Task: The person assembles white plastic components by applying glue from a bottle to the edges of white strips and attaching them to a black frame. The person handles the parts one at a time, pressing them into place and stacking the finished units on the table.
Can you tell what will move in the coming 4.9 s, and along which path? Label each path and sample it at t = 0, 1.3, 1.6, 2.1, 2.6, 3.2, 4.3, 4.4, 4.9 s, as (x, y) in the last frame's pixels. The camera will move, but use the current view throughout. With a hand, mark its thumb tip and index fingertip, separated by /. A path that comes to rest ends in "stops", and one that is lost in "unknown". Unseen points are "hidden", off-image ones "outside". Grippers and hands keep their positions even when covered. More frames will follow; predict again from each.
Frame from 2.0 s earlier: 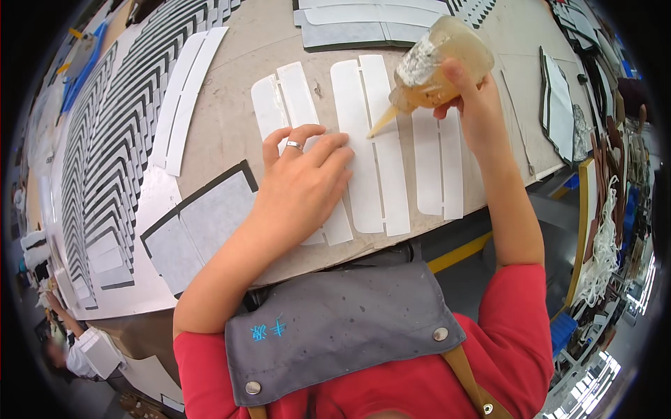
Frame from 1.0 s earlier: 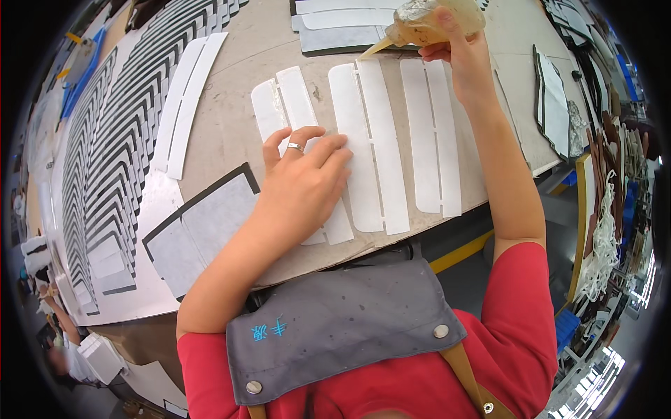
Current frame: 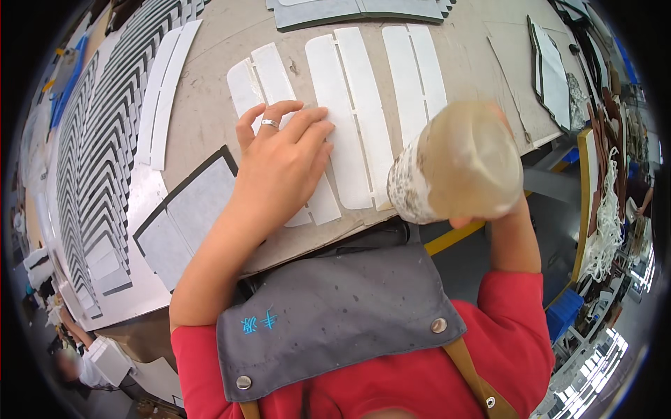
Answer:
translucent glue bottle with nozzle: (456, 162) (447, 15) (461, 62) (472, 81) (508, 80) (478, 8) (515, 42) (500, 22) (489, 25)
left hand: (320, 146)/(325, 131) (322, 149)/(329, 134) (320, 149)/(328, 136) (321, 148)/(328, 134) (323, 149)/(327, 132) (390, 163)/(399, 142) (389, 156)/(397, 140) stops
right hand: (440, 224)/(459, 108) (454, 9)/(447, 7) (470, 60)/(461, 50) (481, 90)/(471, 73) (536, 92)/(498, 67) outside/(476, 0) (527, 43)/(512, 33) (513, 19)/(500, 15) (499, 17)/(490, 16)

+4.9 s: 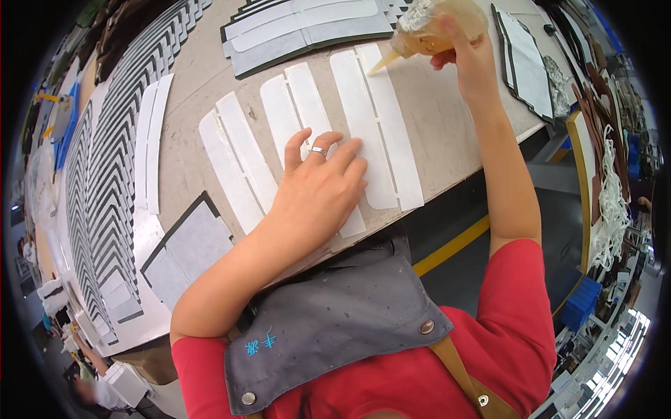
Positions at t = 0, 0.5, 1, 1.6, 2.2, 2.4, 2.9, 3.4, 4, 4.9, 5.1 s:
translucent glue bottle with nozzle: (437, 26) (465, 126) (513, 148) (433, 11) (462, 46) (474, 77) (532, 108) (480, 104) (489, 103) stops
white slotted strip: (298, 113) (298, 113) (298, 113) (298, 113) (298, 113) (298, 113) (298, 113) (298, 113) (309, 152) (62, 198) (72, 199)
left hand: (350, 184)/(356, 168) (351, 181)/(355, 167) (351, 181)/(355, 167) (353, 182)/(354, 168) (352, 182)/(353, 167) (352, 180)/(353, 167) (345, 177)/(337, 167) (319, 235)/(318, 225) (318, 226)/(322, 222) (53, 293)/(49, 302) (61, 292)/(57, 302)
right hand: (443, 14)/(439, 15) (467, 142)/(465, 97) (499, 189)/(522, 98) (433, 3)/(433, 2) (469, 41)/(461, 37) (481, 75)/(473, 65) (561, 108)/(524, 82) (478, 91)/(493, 67) (460, 136)/(465, 111) (378, 188)/(354, 161) (383, 209)/(362, 179)

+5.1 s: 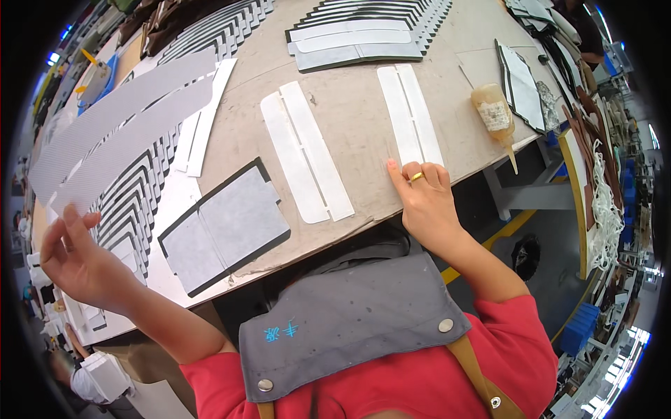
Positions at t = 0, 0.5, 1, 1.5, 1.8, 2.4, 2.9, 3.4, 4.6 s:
white slotted strip: (121, 126) (145, 180) (188, 222) (207, 229) (209, 226) (211, 229) (208, 226) (202, 225) (219, 224)
left hand: (73, 211)/(62, 222) (98, 253)/(87, 265) (154, 275)/(145, 275) (186, 271)/(181, 258) (186, 269)/(182, 254) (190, 269)/(182, 252) (188, 269)/(181, 252) (188, 264)/(181, 248) (203, 251)/(195, 235)
right hand: (412, 194)/(397, 165) (313, 161)/(310, 157) (264, 195)/(260, 157) (280, 207)/(260, 198) (281, 206)/(263, 196) (281, 202)/(264, 195) (281, 206)/(264, 187) (254, 208)/(239, 192) (254, 172)/(245, 162)

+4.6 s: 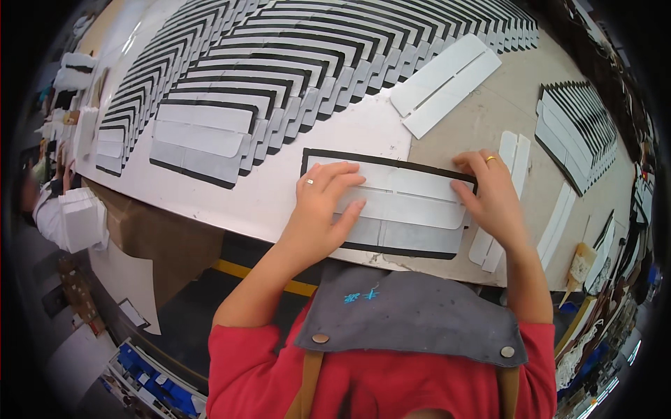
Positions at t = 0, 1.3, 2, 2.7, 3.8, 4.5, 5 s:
white slotted strip: (394, 193) (564, 144) stops
white slotted strip: (558, 223) (558, 223) (558, 223) (534, 248) (547, 235) (563, 256) (566, 254)
grey panel with black border: (386, 209) (554, 150) (552, 143) (555, 143) stops
left hand: (355, 204)/(359, 181) (538, 113)/(531, 75) (525, 101)/(526, 102) (528, 103)/(529, 106) stops
right hand: (462, 181)/(463, 167) (592, 172)/(596, 163) (565, 194)/(566, 192) (548, 199)/(549, 196) (548, 225)/(551, 221) (564, 252)/(565, 253) (564, 242)/(563, 246)

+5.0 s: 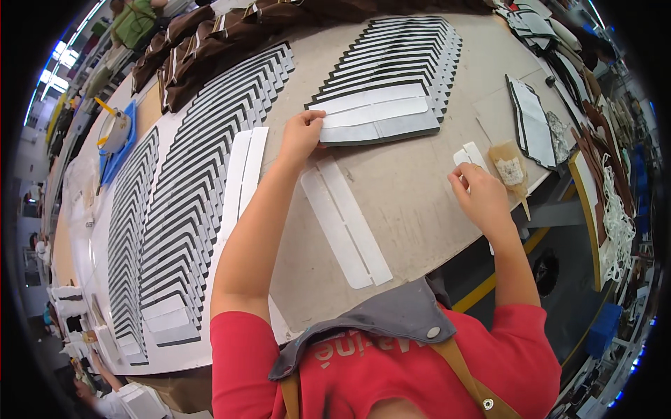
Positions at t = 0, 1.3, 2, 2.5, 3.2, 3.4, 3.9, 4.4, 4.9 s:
white slotted strip: (345, 222) (345, 222) (345, 222) (345, 222) (345, 222) (345, 222) (341, 215) (333, 223) (421, 105)
white slotted strip: (477, 178) (485, 194) (485, 194) (485, 194) (485, 194) (485, 194) (485, 194) (481, 193) (546, 144)
left hand: (322, 119)/(326, 115) (222, 245)/(220, 236) (240, 253)/(236, 242) (244, 263)/(243, 255) (259, 269)/(259, 260) (290, 247)/(287, 231) (301, 180)/(297, 169) (293, 183)/(287, 182) (318, 71)/(296, 19)
right hand: (454, 178)/(460, 180) (530, 138)/(539, 141) (542, 136)/(547, 140) (557, 142)/(551, 140) (539, 214)/(535, 214) (476, 267)/(471, 266) (453, 261)/(449, 254) (489, 240)/(482, 238) (569, 196)/(571, 187)

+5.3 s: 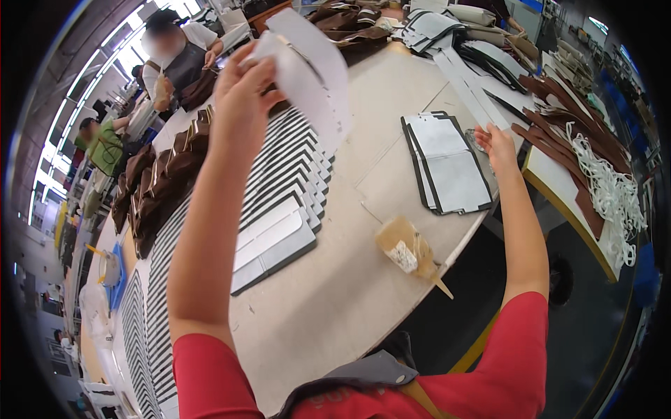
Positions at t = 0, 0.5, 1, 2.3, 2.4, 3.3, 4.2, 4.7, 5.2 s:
translucent glue bottle with nozzle: (407, 249) (407, 249) (407, 249) (407, 249) (407, 249) (407, 249) (407, 249) (393, 242) (491, 185)
white slotted strip: (304, 79) (354, 142) stops
white slotted strip: (469, 89) (464, 105) stops
white slotted strip: (193, 323) (193, 323) (193, 323) (197, 333) (198, 332) (260, 197) (553, 170) stops
left hand: (269, 59)/(257, 44) (311, 114)/(301, 98) (160, 326)/(151, 321) (203, 362)/(188, 358) (204, 361)/(190, 356) (243, 261)/(238, 243) (547, 201)/(547, 185) (395, 206)/(391, 192) (404, 206)/(394, 189)
right hand: (488, 121)/(485, 126) (517, 176)/(507, 181) (525, 203)/(514, 199) (436, 376)/(434, 378) (448, 375)/(446, 377) (454, 268)/(448, 269) (471, 272)/(466, 274) (391, 261)/(390, 207) (485, 187)/(479, 151)

